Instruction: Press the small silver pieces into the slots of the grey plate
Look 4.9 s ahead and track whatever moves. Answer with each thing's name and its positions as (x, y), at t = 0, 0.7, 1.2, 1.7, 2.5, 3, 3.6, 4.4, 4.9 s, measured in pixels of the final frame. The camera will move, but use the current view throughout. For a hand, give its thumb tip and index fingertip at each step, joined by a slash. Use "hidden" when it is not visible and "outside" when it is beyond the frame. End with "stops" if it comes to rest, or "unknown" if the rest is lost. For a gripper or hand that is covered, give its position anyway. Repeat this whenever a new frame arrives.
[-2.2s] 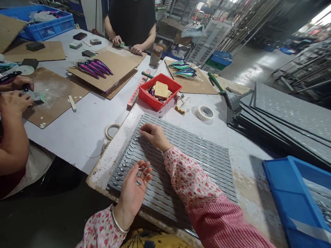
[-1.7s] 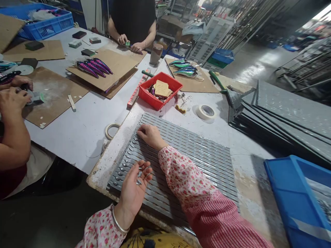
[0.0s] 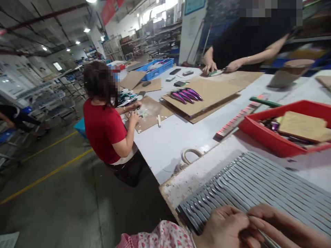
handful of small silver pieces: hidden (242, 225) (243, 223) (240, 220) (235, 219) (236, 224) (240, 223) (241, 221) (240, 224)
left hand: (250, 214)/(244, 219) (244, 211)/(248, 211) (252, 215)/(249, 211) (248, 208)/(243, 205) (236, 205)/(244, 205) (245, 212)/(244, 208) (247, 208)/(244, 206) stops
right hand: (251, 218)/(245, 224) (253, 166)/(251, 166) (239, 164)/(236, 164) (243, 174)/(244, 176) (247, 160)/(247, 165) (244, 161)/(246, 166) (246, 175)/(246, 178) (245, 160)/(242, 160) (247, 184)/(245, 182)

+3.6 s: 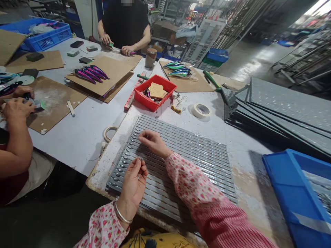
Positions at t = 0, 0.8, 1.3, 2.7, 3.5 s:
left hand: (141, 161)/(140, 160) (141, 160)/(141, 160) (140, 160)/(140, 161) (127, 159)/(138, 156) (131, 160)/(138, 157)
right hand: (137, 138)/(139, 140) (138, 127)/(138, 127) (138, 145)/(138, 144) (140, 181)/(138, 174) (139, 120)/(139, 121)

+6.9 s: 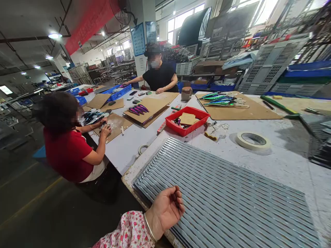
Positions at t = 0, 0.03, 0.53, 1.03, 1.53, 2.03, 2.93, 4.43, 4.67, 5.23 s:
left hand: (176, 189)/(177, 188) (176, 188)/(177, 188) (178, 186)/(179, 186) (185, 173)/(192, 176) (169, 165)/(172, 162) (167, 165)/(170, 162) (166, 161)/(168, 159) (166, 161)/(167, 159) (167, 160)/(167, 159) (164, 156)/(165, 157)

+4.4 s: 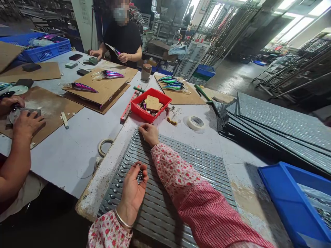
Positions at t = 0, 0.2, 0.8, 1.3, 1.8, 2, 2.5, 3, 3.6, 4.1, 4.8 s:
handful of small silver pieces: (140, 177) (140, 178) (140, 178) (139, 179) (139, 178) (141, 185) outside outside outside outside outside
left hand: (140, 166)/(140, 164) (142, 166)/(141, 163) (138, 163)/(139, 162) (140, 165)/(141, 165) (140, 167)/(140, 164) (143, 170)/(142, 166) (136, 231)/(137, 227) outside/(123, 243) (116, 244)/(118, 239) (119, 241)/(122, 230) (119, 242)/(120, 237)
right hand: (140, 128)/(140, 129) (140, 129)/(141, 131) (140, 164)/(140, 163) (141, 127)/(140, 127) (141, 126)/(141, 127) (144, 141)/(144, 143) (140, 228)/(141, 227) (120, 219)/(121, 221) (119, 219)/(121, 220) (126, 210)/(130, 214) (123, 213)/(128, 217)

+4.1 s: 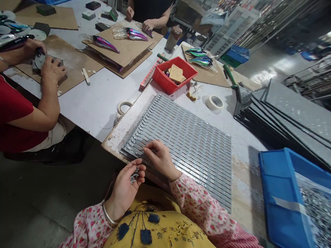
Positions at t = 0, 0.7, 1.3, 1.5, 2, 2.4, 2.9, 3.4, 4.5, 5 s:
handful of small silver pieces: (134, 176) (134, 177) (137, 173) (136, 175) (136, 174) (137, 174) (133, 169) (136, 172) (136, 169) (134, 169)
left hand: (137, 165)/(139, 161) (139, 164)/(138, 163) (139, 163)/(141, 159) (139, 162)/(141, 163) (139, 163)/(139, 160) (141, 161)/(141, 158) (135, 159)/(137, 155) (141, 161)/(140, 158) (140, 159)/(140, 154) (138, 158)/(142, 157)
right hand: (144, 148)/(146, 152) (141, 150)/(145, 154) (144, 145)/(146, 149) (142, 145)/(144, 149) (141, 145)/(145, 148) (142, 160)/(144, 160) (146, 144)/(147, 149) (143, 143)/(147, 147) (147, 137)/(149, 142) (144, 138)/(148, 142)

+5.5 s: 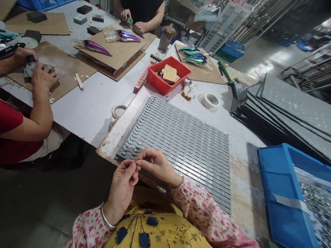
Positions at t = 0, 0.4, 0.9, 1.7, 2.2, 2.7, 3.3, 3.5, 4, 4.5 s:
handful of small silver pieces: (130, 176) (132, 175) (133, 178) (133, 175) (135, 175) (135, 177) (136, 178) (137, 180) (135, 177) (137, 173)
left hand: (136, 165)/(134, 164) (135, 164)/(136, 159) (136, 165)/(138, 163) (137, 164)/(137, 162) (139, 162)/(137, 162) (138, 164)/(140, 161) (141, 168)/(140, 165) (141, 169)/(141, 167) (140, 164)/(139, 164) (140, 160)/(140, 158)
right hand: (136, 162)/(138, 163) (147, 140)/(149, 144) (143, 139)/(142, 141) (143, 140)/(142, 142) (140, 163)/(140, 162) (144, 137)/(143, 137) (143, 136)/(144, 138) (143, 136)/(143, 137) (145, 146)/(141, 144) (147, 160)/(146, 159)

